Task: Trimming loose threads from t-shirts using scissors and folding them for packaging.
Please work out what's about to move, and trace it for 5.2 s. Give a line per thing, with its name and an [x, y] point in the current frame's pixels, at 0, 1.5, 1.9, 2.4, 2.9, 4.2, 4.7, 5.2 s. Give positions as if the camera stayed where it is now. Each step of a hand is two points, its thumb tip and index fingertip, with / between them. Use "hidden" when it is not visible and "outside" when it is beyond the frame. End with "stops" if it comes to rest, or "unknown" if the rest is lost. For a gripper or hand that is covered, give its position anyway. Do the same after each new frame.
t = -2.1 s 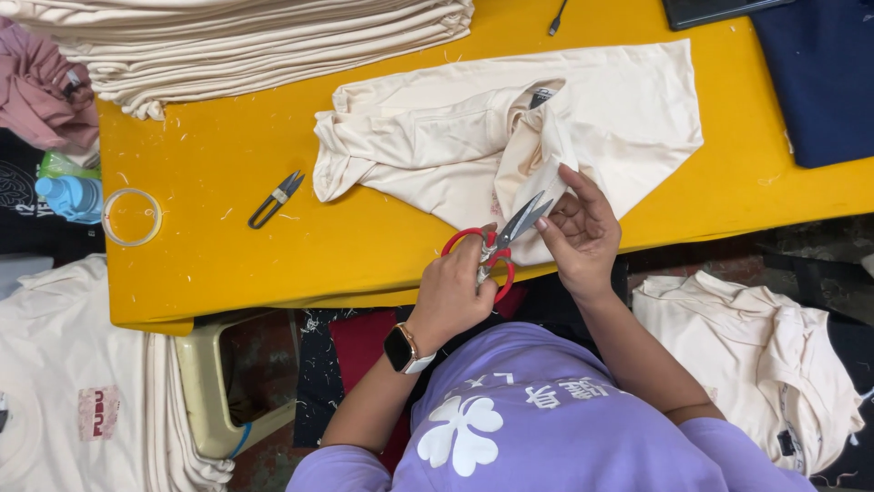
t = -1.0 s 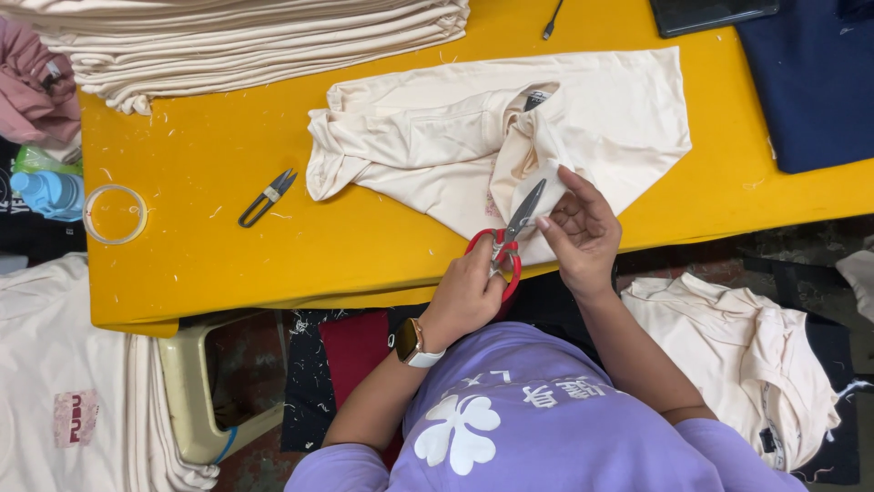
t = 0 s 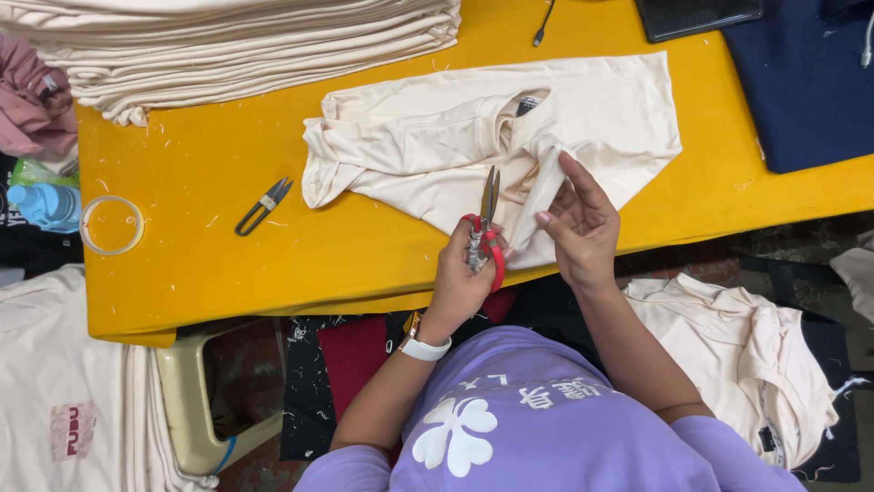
red-handled scissors: [485, 234] [504, 246] [498, 245] [507, 246] [491, 208] [512, 245] [497, 235] [518, 228]
left hand: [513, 252]/[497, 230] [499, 278]/[499, 248] [490, 280]/[490, 247] [495, 281]/[499, 248] [521, 229]/[499, 205] [502, 282]/[505, 250] [501, 268]/[494, 230] [516, 268]/[507, 229]
right hand: [536, 215]/[567, 158] [536, 217]/[574, 160] [542, 211]/[579, 155] [543, 214]/[583, 158] [532, 228]/[571, 172] [544, 218]/[584, 162] [543, 219]/[584, 160] [537, 231]/[594, 164]

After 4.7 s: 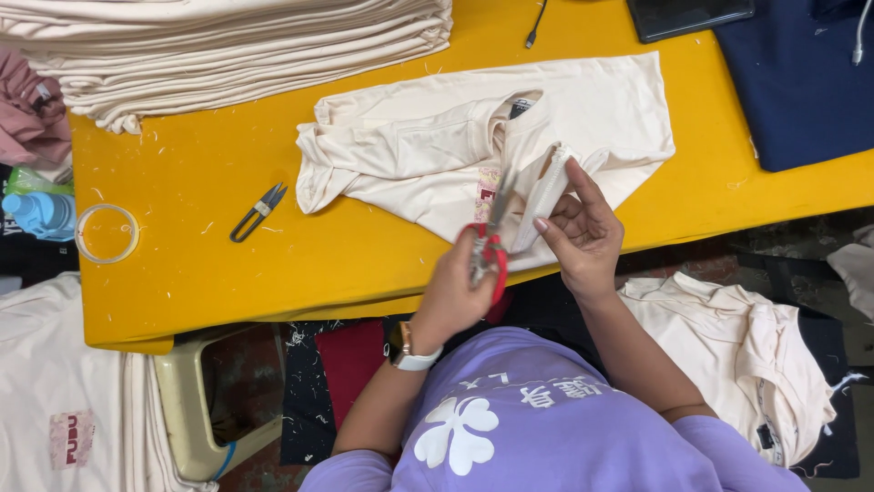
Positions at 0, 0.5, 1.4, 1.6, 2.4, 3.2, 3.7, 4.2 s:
cream t-shirt: [503, 145] [507, 144] [502, 149] [508, 149] [514, 163] [517, 153] [503, 154] [504, 155]
red-handled scissors: [489, 239] [510, 232] [519, 237] [530, 249] [287, 246] [262, 247] stops
left hand: [496, 271]/[488, 234] [510, 271]/[501, 232] [511, 268]/[514, 226] [513, 276]/[519, 238] [306, 253]/[278, 235] [565, 271]/[556, 270] [542, 258]/[534, 269] [545, 261]/[538, 276]
right hand: [536, 221]/[576, 163] [531, 233]/[586, 167] [532, 238]/[586, 176] [535, 240]/[589, 177] [552, 249]/[596, 185] [576, 265]/[577, 218] [559, 263]/[563, 243] [565, 267]/[569, 253]

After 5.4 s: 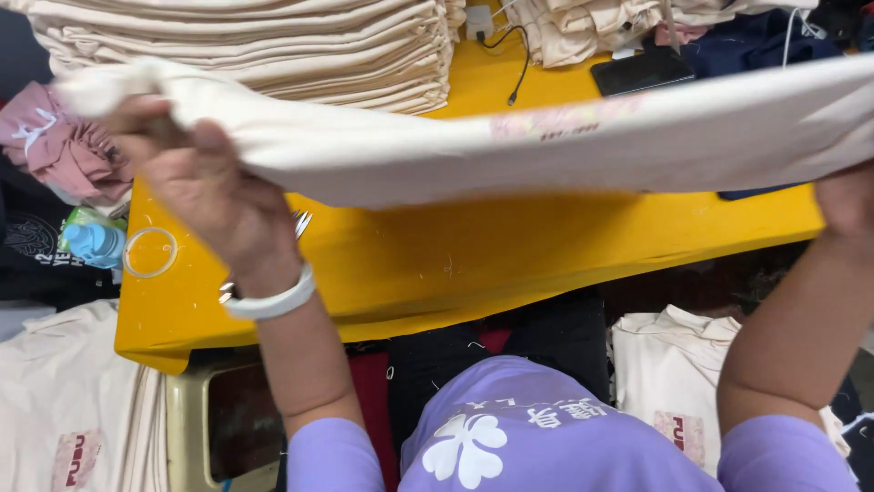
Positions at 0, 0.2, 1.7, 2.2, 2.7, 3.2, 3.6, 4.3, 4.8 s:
cream t-shirt: [498, 144] [505, 166] [501, 159] [494, 160] [498, 164] [491, 168] stops
red-handled scissors: [299, 227] [299, 227] [299, 227] [299, 227] [269, 271] [219, 269] [214, 261] stops
black thread snips: [283, 232] [283, 232] [283, 232] [283, 232] [283, 232] [283, 232] [291, 232] [422, 197] [434, 215]
left hand: [210, 123]/[157, 111] [100, 152]/[41, 173] [446, 275]/[452, 242] [375, 231]/[371, 214] [303, 227]/[298, 227] [248, 222]/[244, 218] [304, 236]/[286, 236] [431, 209]/[421, 200] [438, 222]/[431, 217]
right hand: [830, 120]/[816, 110] [848, 117]/[861, 100] [544, 192]/[532, 180] [454, 200]/[445, 192] [453, 211]/[446, 200] [459, 216]/[455, 208] [461, 212]/[454, 209] [463, 212]/[466, 209] [462, 211]/[464, 207]

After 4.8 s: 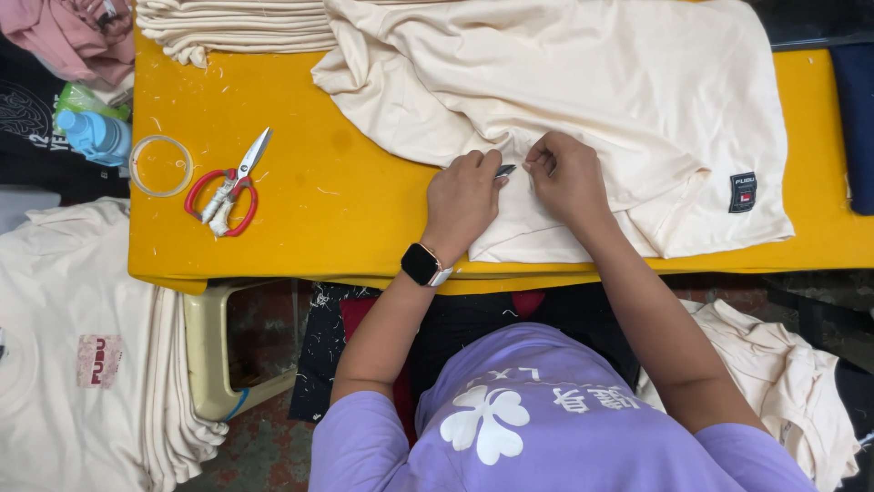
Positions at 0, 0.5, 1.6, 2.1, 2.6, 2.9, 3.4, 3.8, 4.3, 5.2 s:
cream t-shirt: [574, 120] [571, 121] [570, 123] [568, 119] [577, 128] [579, 131] [572, 143] [560, 148] [582, 145] [616, 122]
black thread snips: [500, 171] [501, 168] [494, 150] [494, 168] [409, 156] [341, 185] stops
left hand: [503, 178]/[494, 171] [503, 173]/[493, 167] [501, 159]/[485, 155] [502, 175]/[489, 164] [416, 171]/[401, 162] [431, 197]/[412, 184] [329, 209]/[321, 210] [352, 229]/[341, 209] [289, 185]/[297, 164] [379, 221]/[368, 160]
right hand: [530, 166]/[533, 162] [528, 167]/[532, 163] [528, 164]/[521, 159] [527, 156]/[531, 159] [586, 171]/[584, 182] [563, 219]/[568, 216] [755, 224]/[803, 205] [749, 257]/[745, 257] [858, 250]/[850, 228] unknown

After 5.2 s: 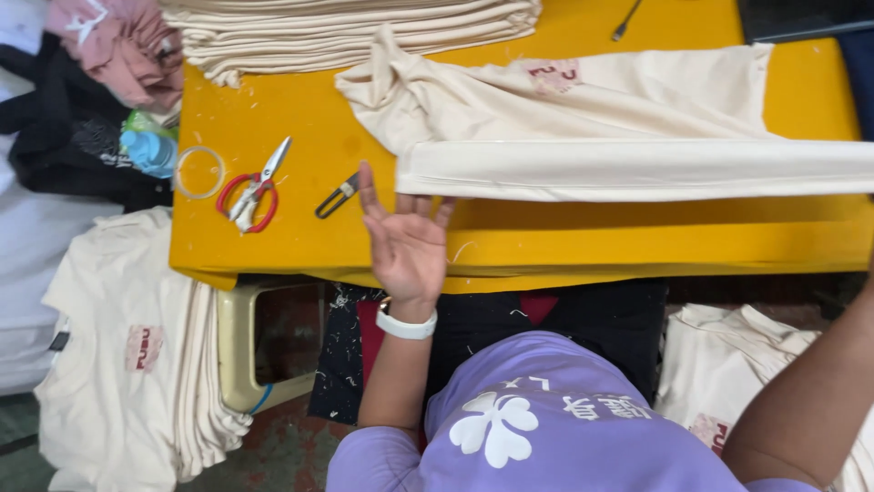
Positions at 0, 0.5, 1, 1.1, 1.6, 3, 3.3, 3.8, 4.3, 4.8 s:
cream t-shirt: [587, 126] [587, 153] [610, 146] [607, 146] [595, 156] [575, 139] [589, 134] [577, 138] stops
black thread snips: [341, 193] [341, 193] [341, 193] [341, 193] hidden [284, 142] [208, 132] [543, 200] [543, 212] [534, 197]
thin roll of clear tape: [199, 172] [199, 172] [199, 172] [199, 172] [199, 172] [199, 172] [188, 130] [571, 176] [562, 186] [559, 195]
left hand: [362, 218]/[358, 166] [415, 247]/[455, 204] [419, 211]/[390, 184] [402, 201]/[378, 179] [356, 185]/[343, 159] [287, 159]/[273, 149] [212, 142]/[203, 143] [566, 212]/[559, 204] [559, 222]/[554, 215] [540, 206]/[527, 194]

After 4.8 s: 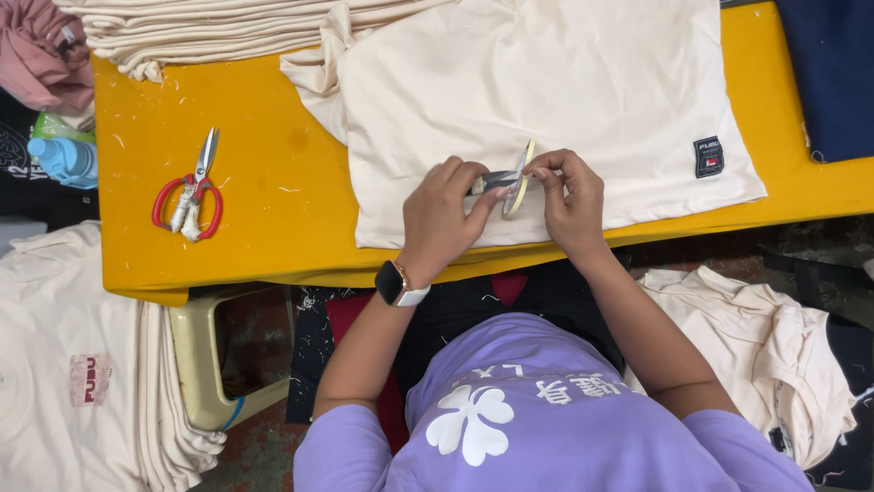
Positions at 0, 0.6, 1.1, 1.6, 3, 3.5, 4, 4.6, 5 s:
cream t-shirt: [535, 116] [535, 116] [535, 116] [535, 116] [542, 135] [570, 0] outside [728, 213] [619, 274]
black thread snips: [494, 180] [511, 182] [500, 200] [477, 200] [274, 212] stops
thin roll of clear tape: [519, 178] [529, 177] [522, 163] [494, 163] [231, 181] stops
left hand: [501, 190]/[487, 178] [523, 196]/[504, 179] [516, 209]/[510, 202] [497, 203]/[487, 197] [408, 129]/[424, 124] outside outside [644, 5]/outside [706, 72]/[701, 61]
right hand: [540, 159]/[533, 171] [552, 159]/[547, 166] [626, 196]/[634, 204] [623, 212]/[614, 213] [731, 69]/[717, 61] outside outside outside [641, 240]/[653, 48]

